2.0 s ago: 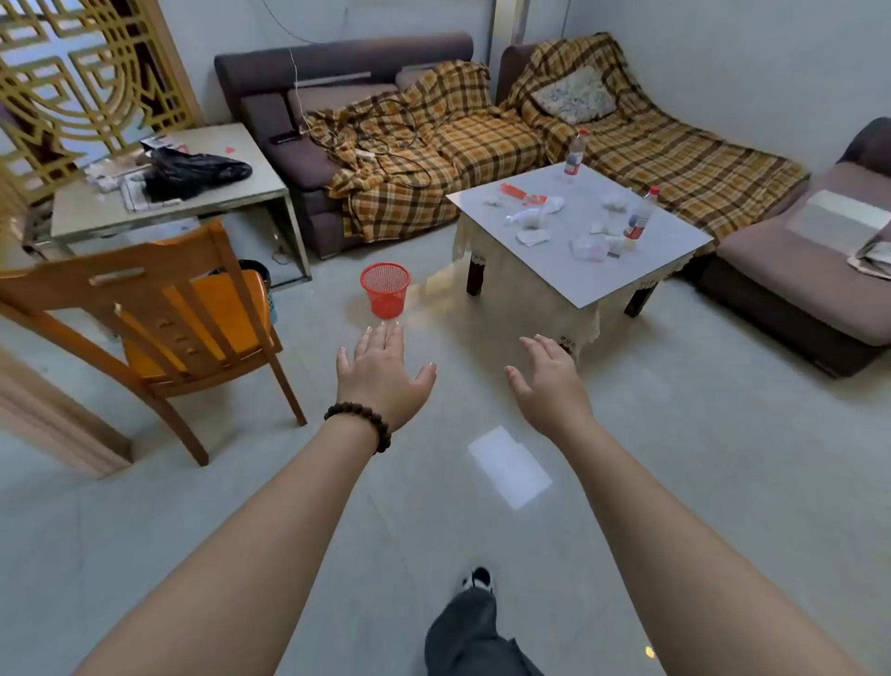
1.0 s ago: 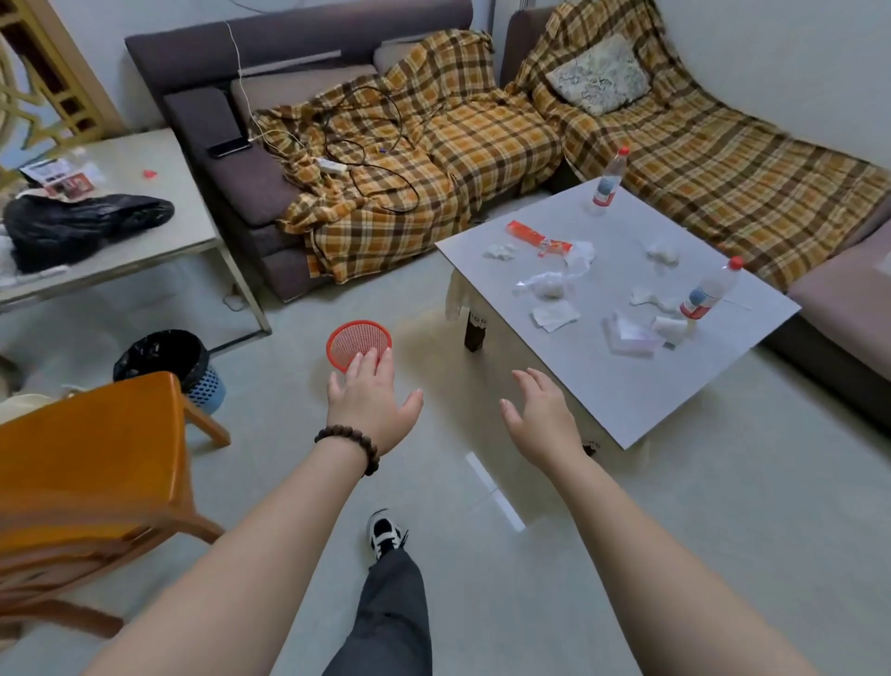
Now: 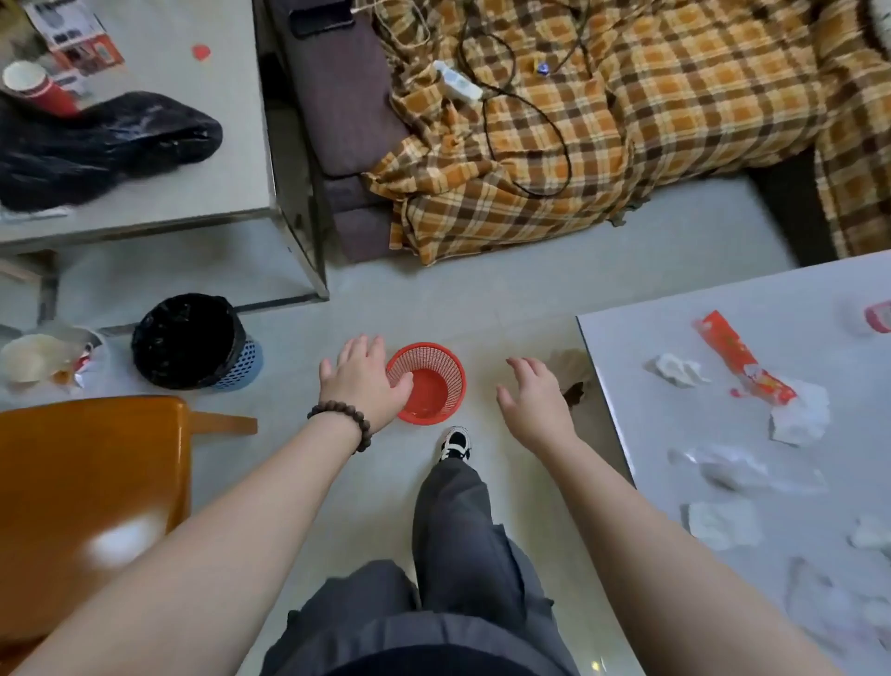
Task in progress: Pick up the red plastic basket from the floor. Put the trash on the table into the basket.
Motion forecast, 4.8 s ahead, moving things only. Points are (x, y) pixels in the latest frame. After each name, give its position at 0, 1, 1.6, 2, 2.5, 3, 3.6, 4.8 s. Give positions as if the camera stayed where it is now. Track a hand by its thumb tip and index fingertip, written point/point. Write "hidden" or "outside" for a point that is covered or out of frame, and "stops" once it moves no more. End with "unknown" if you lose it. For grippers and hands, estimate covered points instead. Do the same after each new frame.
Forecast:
red plastic basket: (425, 383) (425, 384) (441, 351) (486, 282) (614, 297) (721, 317) (681, 279) (718, 252)
small crumpled white tissue: (679, 369) (679, 369) (679, 369) (679, 369) (679, 369) (679, 369) (679, 369) (761, 260)
left hand: (407, 367)/(377, 331) (404, 384)/(379, 368) (398, 332)/(393, 314) (430, 239)/(431, 225) (569, 231)/(576, 208) (716, 245)/(722, 228) (675, 227)/(669, 232) (714, 197)/(710, 201)
right hand: (502, 385)/(511, 357) (449, 385)/(468, 367) (478, 348)/(489, 332) (556, 286)/(562, 262) (709, 341)/(730, 313) (825, 368)/(848, 347) (719, 366)/(734, 365) (763, 263)/(765, 258)

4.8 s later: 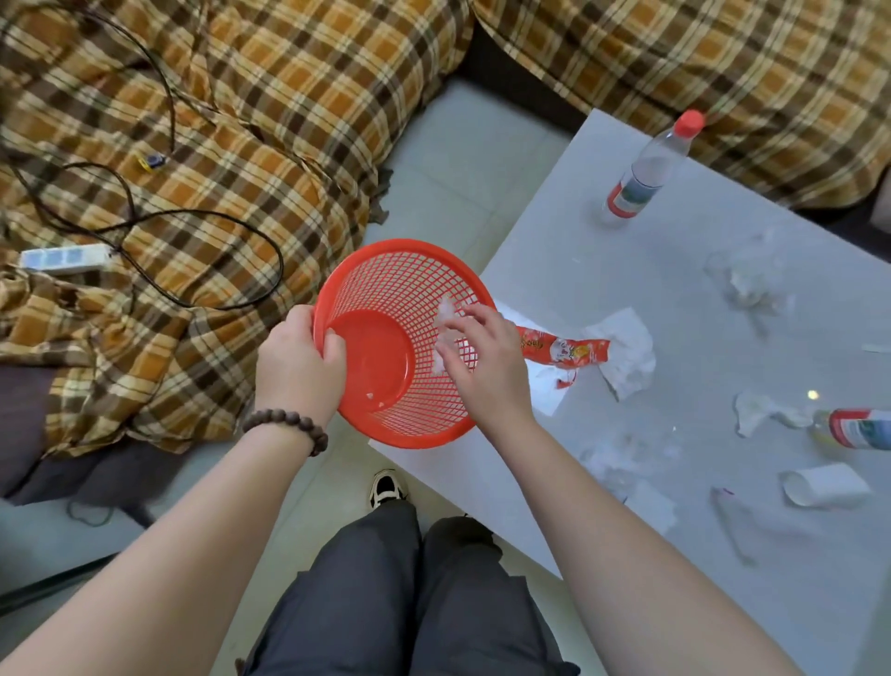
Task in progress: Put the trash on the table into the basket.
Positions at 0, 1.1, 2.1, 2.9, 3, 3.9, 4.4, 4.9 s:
red plastic basket: (401, 344) (392, 374) (505, 393) (563, 412) (565, 416) (596, 466) (574, 454) (579, 442)
small crumpled white tissue: (444, 328) (394, 373) (497, 379) (571, 401) (573, 404) hidden hidden hidden
red snack wrapper: (557, 348) (528, 336) (470, 409) (576, 433) (580, 435) (626, 473) (606, 470) (599, 457)
crumpled clear plastic wrap: (622, 457) (622, 457) (622, 457) (580, 454) (592, 447) (555, 450) (548, 447) (543, 431)
flat white tissue: (650, 507) (650, 507) (650, 507) (650, 507) (650, 507) (650, 507) (615, 523) (649, 454)
left hand: (325, 329)/(327, 335) (319, 361)/(318, 351) (444, 349)/(443, 342) (514, 391)/(510, 381) (516, 396)/(514, 388) (537, 442)/(536, 432) (524, 436)/(510, 423) (524, 419)/(517, 406)
right hand: (444, 340)/(446, 324) (549, 354)/(541, 341) (535, 402)/(534, 372) (598, 470)/(605, 442) (619, 462)/(623, 432) (623, 481)/(647, 424) (611, 543)/(632, 491) (674, 466)/(666, 452)

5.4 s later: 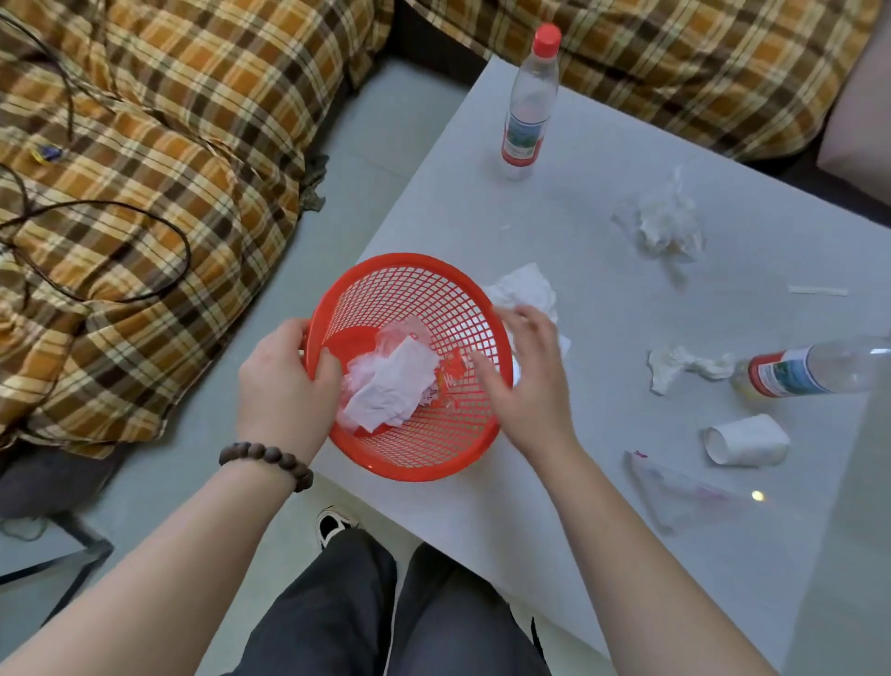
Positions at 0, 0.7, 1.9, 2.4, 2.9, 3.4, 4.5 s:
red plastic basket: (408, 367) (411, 347) (433, 455) (531, 469) (574, 526) (588, 581) outside
red snack wrapper: (448, 371) (450, 342) (478, 458) (575, 468) (620, 512) hidden outside
crumpled clear plastic wrap: (394, 342) (402, 304) hidden hidden hidden hidden hidden
flat white tissue: (393, 383) (391, 360) (389, 491) (480, 508) (518, 561) (525, 614) hidden
large wrinkled white tissue: (525, 293) (512, 309) (416, 465) (528, 475) (573, 534) (594, 541) outside
translucent plastic zip bag: (679, 495) (679, 495) (679, 495) (660, 488) (692, 490) (526, 543) outside
left hand: (326, 344)/(329, 333) (331, 320)/(332, 307) (341, 436)/(342, 424) (461, 469)/(454, 448) (496, 528)/(488, 510) (488, 587)/(490, 569) outside
right hand: (474, 352)/(494, 308) (523, 331)/(518, 319) (553, 491)/(573, 448) (645, 526)/(682, 457) (700, 527)/(737, 463) (534, 598)/(552, 498) outside

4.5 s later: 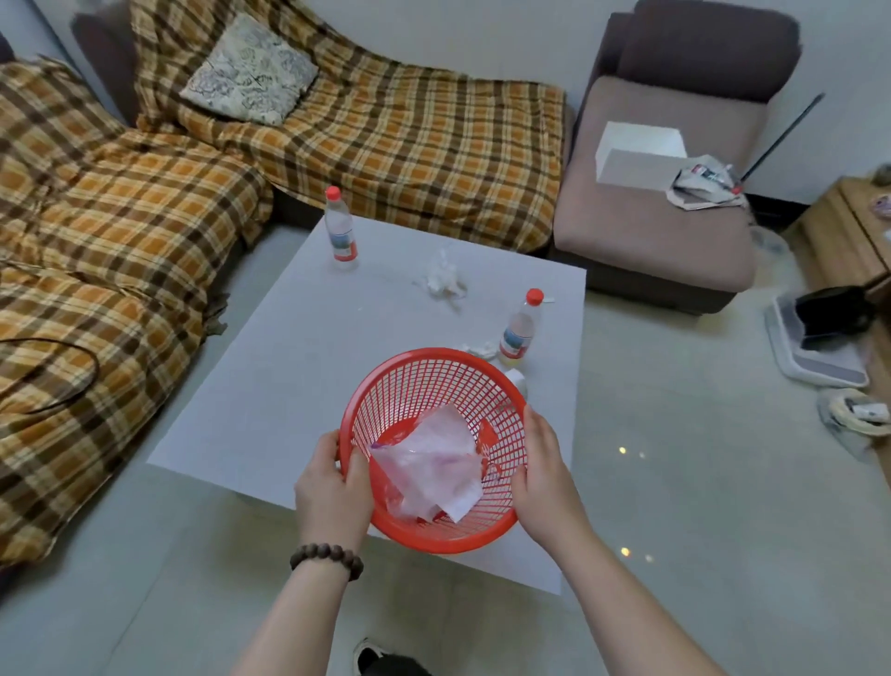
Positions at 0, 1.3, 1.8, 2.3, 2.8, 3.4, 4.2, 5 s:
red plastic basket: (436, 450) (594, 388) (517, 418) (531, 361) (564, 387) (565, 355) (565, 421) (563, 449)
red snack wrapper: (486, 436) (633, 365) (537, 377) (528, 321) (547, 353) (558, 327) (549, 388) (544, 416)
large wrinkled white tissue: (452, 467) (613, 394) (535, 417) (546, 354) (573, 382) (587, 357) (593, 412) (588, 441)
translucent plastic zip bag: (422, 467) (671, 404) (579, 421) (582, 340) (607, 370) (607, 338) (607, 408) (596, 441)
red-capped plastic bottle: (521, 328) (521, 328) (521, 328) (521, 328) (524, 332) (531, 319) (532, 448) (531, 474)
left hand: (352, 447)/(366, 441) (535, 411)/(533, 404) (482, 481)/(480, 469) (537, 414)/(542, 409) (593, 437)/(585, 437) (576, 406)/(580, 401) (597, 479)/(589, 481) (592, 503)/(581, 507)
right hand: (524, 461)/(525, 405) (654, 365)/(633, 320) (555, 367)/(521, 334) (528, 312)/(492, 300) (538, 308)/(522, 313) (560, 256)/(546, 255) (521, 343)/(490, 331) (523, 381)/(493, 380)

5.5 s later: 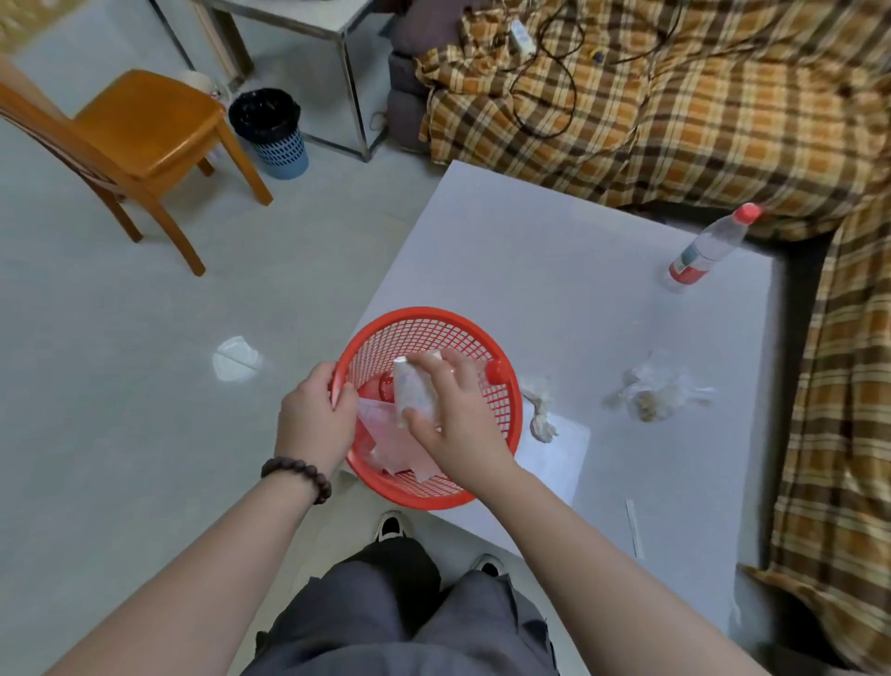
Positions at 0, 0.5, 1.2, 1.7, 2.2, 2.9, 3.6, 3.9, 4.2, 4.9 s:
red plastic basket: (426, 407) (437, 409) (403, 387) (403, 403) (464, 399) (477, 380) (602, 479) (627, 520) (564, 518) (567, 530)
large wrinkled white tissue: (402, 454) (410, 460) (421, 423) (416, 439) hidden hidden hidden hidden hidden hidden
translucent plastic zip bag: (386, 431) (398, 447) (400, 412) (396, 429) (429, 433) (436, 405) (574, 517) (607, 568) (556, 568) (559, 572)
red-capped plastic bottle: (473, 372) (472, 387) (415, 377) (414, 392) (490, 377) (511, 377) (574, 433) (578, 468) (530, 471) (539, 487)
white paper cup: (415, 387) (408, 390) (389, 372) (385, 387) (425, 381) (447, 362) (574, 471) (601, 518) (550, 522) (551, 528)
twisted white tissue: (539, 413) (539, 413) (530, 390) (531, 406) (457, 378) (473, 393) (589, 485) (612, 525) (562, 528) (564, 537)
left hand: (345, 382)/(349, 385) (356, 383)/(363, 386) (338, 374)/(342, 368) (341, 387)/(341, 381) (384, 373)/(390, 375) (409, 343)/(414, 344) (526, 469)/(525, 463) (558, 528)/(554, 520) (515, 543)/(507, 537) (510, 544)/(510, 538)
right hand: (408, 404)/(407, 355) (412, 408)/(420, 359) (543, 431)/(536, 385) (540, 439)/(529, 424) (469, 431)/(457, 396) (534, 434)/(578, 395) (686, 508)/(689, 458) (703, 531)/(697, 483) (666, 527)/(677, 496) (639, 535)/(627, 527)

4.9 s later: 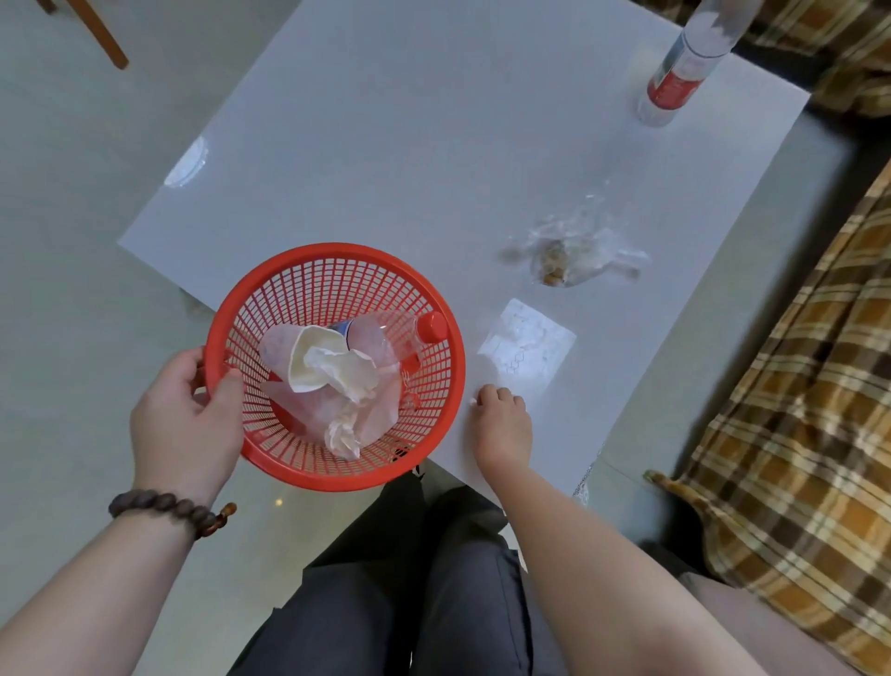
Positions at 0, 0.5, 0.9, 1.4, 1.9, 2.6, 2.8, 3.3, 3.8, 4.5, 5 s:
red plastic basket: (334, 365) (367, 352) (393, 320) (478, 312) (761, 385) (704, 250) (624, 208) (473, 318) (533, 389) (608, 263) (762, 81)
translucent plastic zip bag: (303, 408) (320, 405) (323, 382) (405, 365) (705, 453) (670, 331) (610, 292) (511, 377) (576, 423) (632, 327) hidden
red-capped plastic bottle: (386, 336) (407, 319) (449, 285) (553, 288) (827, 346) (734, 194) (647, 152) (476, 254) (514, 330) (601, 213) outside
white paper cup: (302, 355) (317, 333) (326, 297) (422, 289) (711, 380) (651, 262) (580, 228) (458, 345) (525, 411) (576, 294) (714, 116)
twisted white tissue: (344, 376) (367, 365) (385, 336) (481, 339) (766, 405) (701, 266) (631, 225) (497, 315) (549, 375) (618, 265) hidden
thin white paper strip: (475, 401) (438, 317) (372, 308) hidden hidden hidden hidden hidden hidden hidden hidden
clear plastic bag with food scraps: (575, 252) (575, 252) (575, 252) (575, 252) (575, 252) (575, 252) (575, 252) (575, 252) (563, 257) (647, 99) (826, 62)
left hand: (229, 360)/(233, 354) (242, 339)/(252, 338) (253, 288)/(263, 288) (340, 259)/(351, 260) (640, 378)/(635, 365) (587, 296)/(587, 292) (525, 264)/(519, 260) (444, 402)/(417, 412) (533, 476)/(511, 489) (563, 343)/(551, 331) (706, 158)/(682, 155)
right hand: (491, 407)/(484, 398) (458, 326)/(442, 316) (391, 366)/(391, 316) (606, 393)/(654, 311) outside (836, 237)/(823, 151) (751, 179)/(725, 106) (645, 231)/(614, 189) (595, 269)/(539, 247) (682, 99)/(649, 88) (848, 81)/(781, 33)

